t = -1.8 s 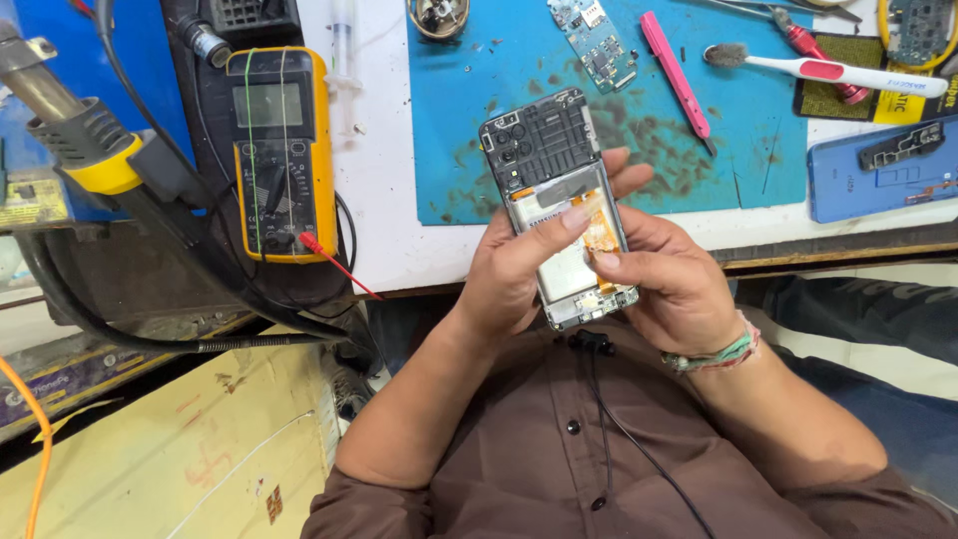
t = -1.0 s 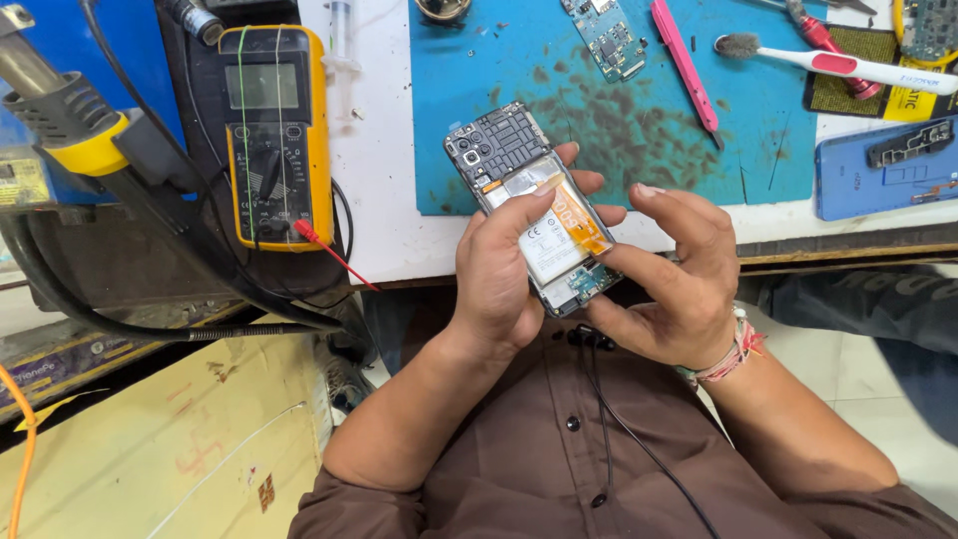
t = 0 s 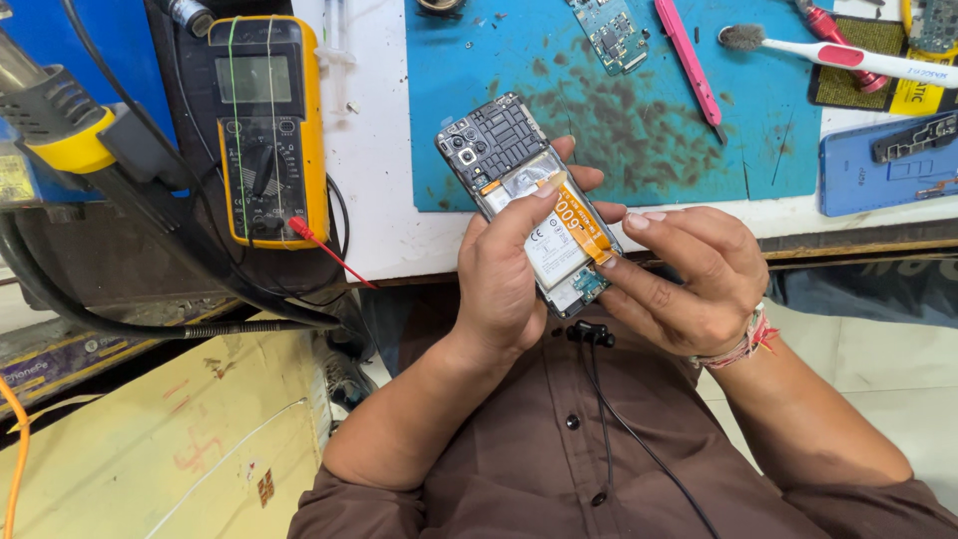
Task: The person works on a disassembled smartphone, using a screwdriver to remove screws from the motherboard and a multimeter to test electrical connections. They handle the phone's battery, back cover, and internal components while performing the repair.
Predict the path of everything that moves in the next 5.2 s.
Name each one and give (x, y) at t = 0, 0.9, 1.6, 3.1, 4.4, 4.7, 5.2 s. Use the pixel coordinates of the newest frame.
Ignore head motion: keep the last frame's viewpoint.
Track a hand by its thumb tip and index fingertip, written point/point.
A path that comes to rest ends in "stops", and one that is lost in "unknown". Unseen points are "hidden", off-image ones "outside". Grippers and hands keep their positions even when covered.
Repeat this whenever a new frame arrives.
left hand: (541, 187)/(568, 141) (536, 187)/(555, 139) (531, 199)/(562, 138) (541, 197)/(568, 149) (549, 298)/(558, 287) stops
right hand: (603, 283)/(606, 259) (596, 273)/(590, 256) (600, 286)/(621, 266) (600, 288)/(600, 269) (584, 295)/(583, 279) (578, 300)/(607, 272) (585, 294)/(585, 266)

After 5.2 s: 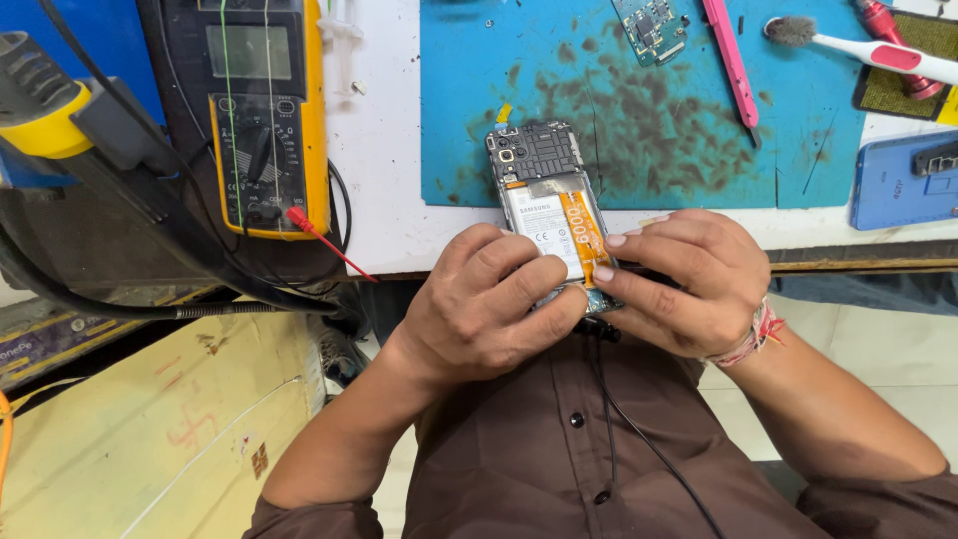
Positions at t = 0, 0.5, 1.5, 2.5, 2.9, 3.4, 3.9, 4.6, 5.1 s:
opened smartphone with exposed battery: (551, 216) (551, 214) (556, 215) (557, 208) (560, 205) (558, 207) (557, 209) (571, 216) (602, 267)
left hand: (566, 301)/(578, 291) (564, 299)/(583, 287) (544, 282)/(568, 269) (545, 274)/(570, 260) (548, 273)/(573, 258) (537, 276)/(566, 263) (546, 274)/(569, 264) (581, 297)/(601, 291) (542, 207)/(592, 141)
right hand: (597, 296)/(601, 269) (613, 277)/(603, 270) (598, 290)/(599, 261) (599, 264)/(619, 248) (606, 256)/(617, 249) (590, 286)/(648, 220) (597, 257)/(625, 244) (619, 226)/(583, 211) (636, 278)/(595, 283)

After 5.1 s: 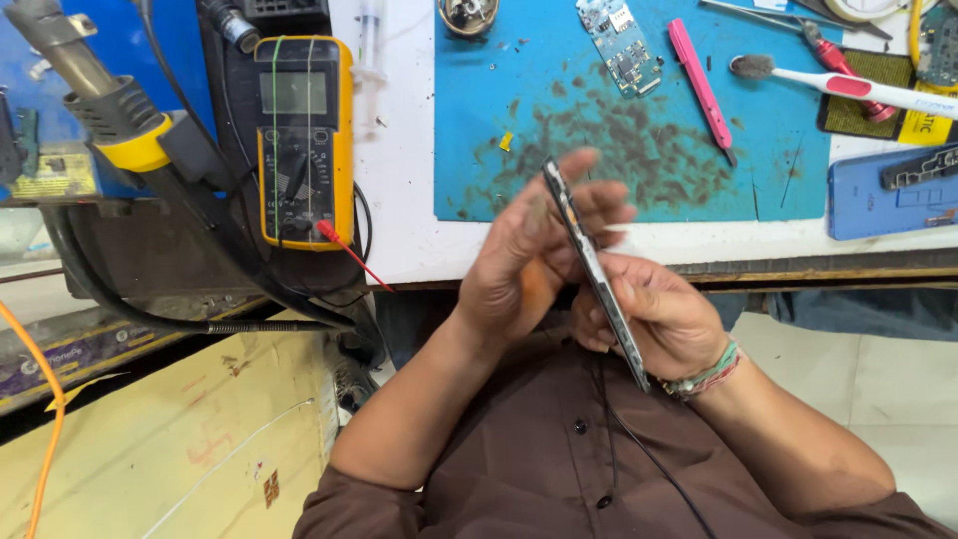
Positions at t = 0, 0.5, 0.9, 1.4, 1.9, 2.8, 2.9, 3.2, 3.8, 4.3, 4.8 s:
opened smartphone with exposed battery: (596, 275) (566, 247) (575, 238) (568, 235) (576, 227) (567, 235) (565, 234) (571, 242) (576, 248) stops
blue phone back cover: (897, 196) (897, 196) (897, 196) (897, 196) (897, 196) (897, 196) (904, 191) (913, 187) (933, 180) (933, 180) (910, 185)
black phone speaker module: (919, 168) (919, 168) (919, 168) (919, 168) (919, 168) (919, 168) (919, 168) (919, 168) (893, 145) (792, 112) (792, 112)
left hand: (538, 220)/(583, 165) (562, 221)/(560, 203) (545, 210)/(576, 198) (554, 214)/(576, 199) (566, 215)/(577, 190) (596, 253)/(569, 167) (589, 258)/(575, 166) (574, 272)/(596, 165) (580, 289)/(599, 171) (580, 289)/(603, 177) (586, 287)/(609, 180)
right hand: (629, 286)/(593, 293) (608, 307)/(591, 275) (616, 278)/(592, 255) (606, 272)/(580, 256) (615, 268)/(594, 240) (905, 215)/outside (914, 219)/outside (878, 216)/outside (842, 196)/(937, 150) (824, 183)/(880, 161) (843, 229)/outside

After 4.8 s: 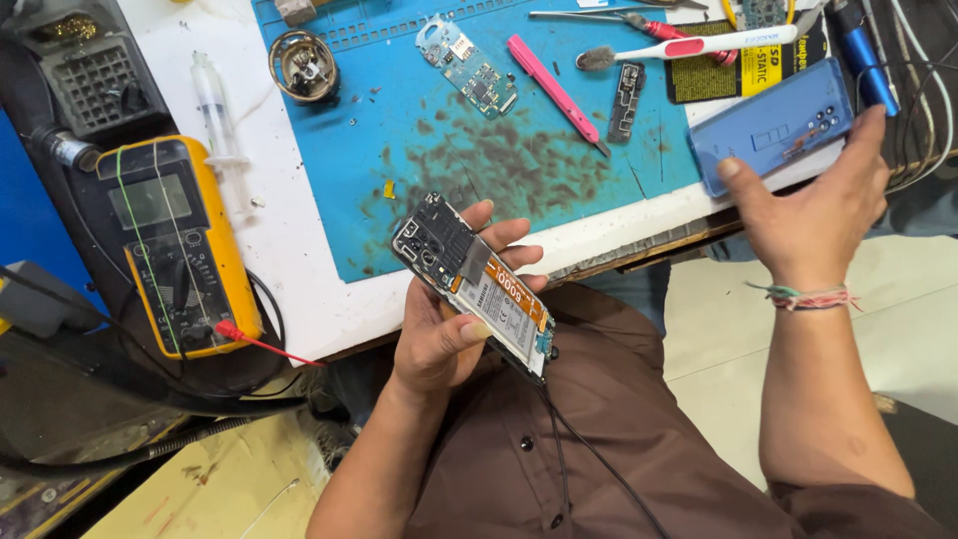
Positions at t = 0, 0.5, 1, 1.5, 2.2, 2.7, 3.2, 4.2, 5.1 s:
opened smartphone with exposed battery: (476, 284) (471, 285) (471, 277) (473, 273) (467, 249) (510, 205) (501, 213) stops
blue phone back cover: (772, 127) (777, 55) (688, 49) (636, 62) (500, 103) (500, 103) (505, 109) (522, 264) (532, 273)
metal tweezers: (593, 15) (593, 15) (593, 15) (593, 15) (593, 15) (593, 15) (593, 15) (593, 15) (561, 123)
left hand: (479, 327)/(487, 205) (479, 326)/(479, 207) (488, 310)/(471, 204) (499, 304)/(461, 199) (490, 277)/(404, 198) (436, 288)/(355, 238) (409, 264)/(374, 225) (458, 285)/(450, 266) (453, 294)/(461, 276)
right hand: (730, 180)/(876, 119) (722, 145)/(889, 66) (684, 105)/(765, 5) (672, 76)/(703, 13) (530, 267)/(512, 237) (536, 248)/(545, 205) (550, 123)/(549, 80) (578, 267)/(579, 244) (639, 14)/(643, 1)

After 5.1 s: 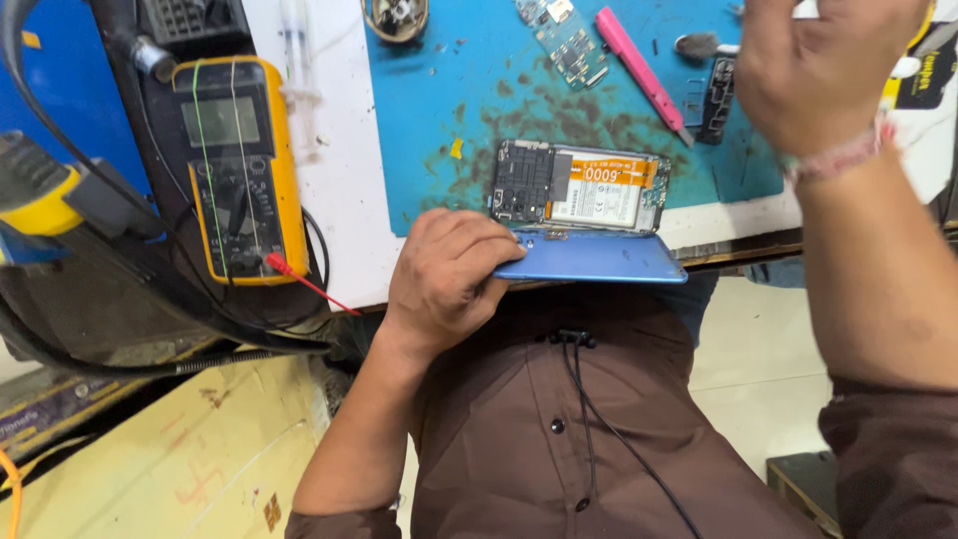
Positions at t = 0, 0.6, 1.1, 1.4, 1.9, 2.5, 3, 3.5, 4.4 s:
metal tweezers: (673, 101) (651, 163) (623, 200) (626, 170) (604, 145) (602, 141) stops
left hand: (501, 267)/(516, 250) (510, 272)/(520, 243) (513, 270)/(521, 242) (509, 274)/(519, 242) (503, 275)/(531, 225) stops
right hand: outside (618, 191)/(614, 164) (579, 229)/(574, 208) (580, 206)/(583, 199) (561, 196)/(567, 190) (558, 194)/(571, 192) (563, 192)/(572, 184) stops

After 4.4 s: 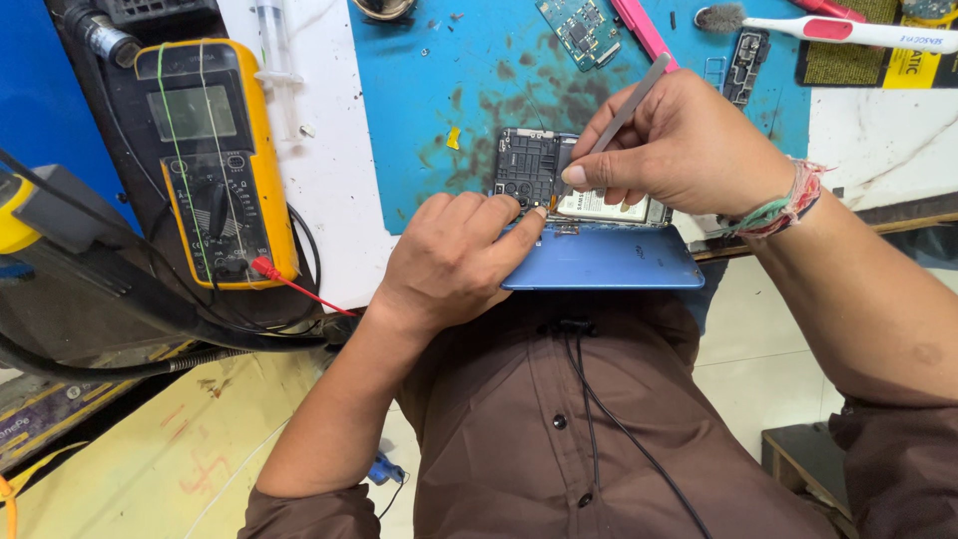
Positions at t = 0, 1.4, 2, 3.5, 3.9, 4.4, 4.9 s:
opened smartphone with exposed battery: (578, 180) (578, 180) (586, 182) (588, 208) (586, 202) (578, 200) (591, 223)
blue phone back cover: (603, 256) (609, 244) (587, 175) (587, 182) (584, 184) (577, 182) (593, 198)
metal tweezers: (620, 118) (687, 66) (681, 47) stops
left hand: (519, 247)/(535, 215) (529, 248)/(537, 212) (541, 192)/(493, 120) (552, 224)/(562, 187) (560, 217)/(562, 184) (556, 216)/(549, 174) (553, 234)/(540, 182)
right hand: (569, 176)/(580, 171) (630, 102)/(636, 115) (608, 231)/(627, 165) (618, 222)/(615, 171) (608, 204)/(604, 169) (603, 207)/(602, 173) (611, 239)/(603, 187)

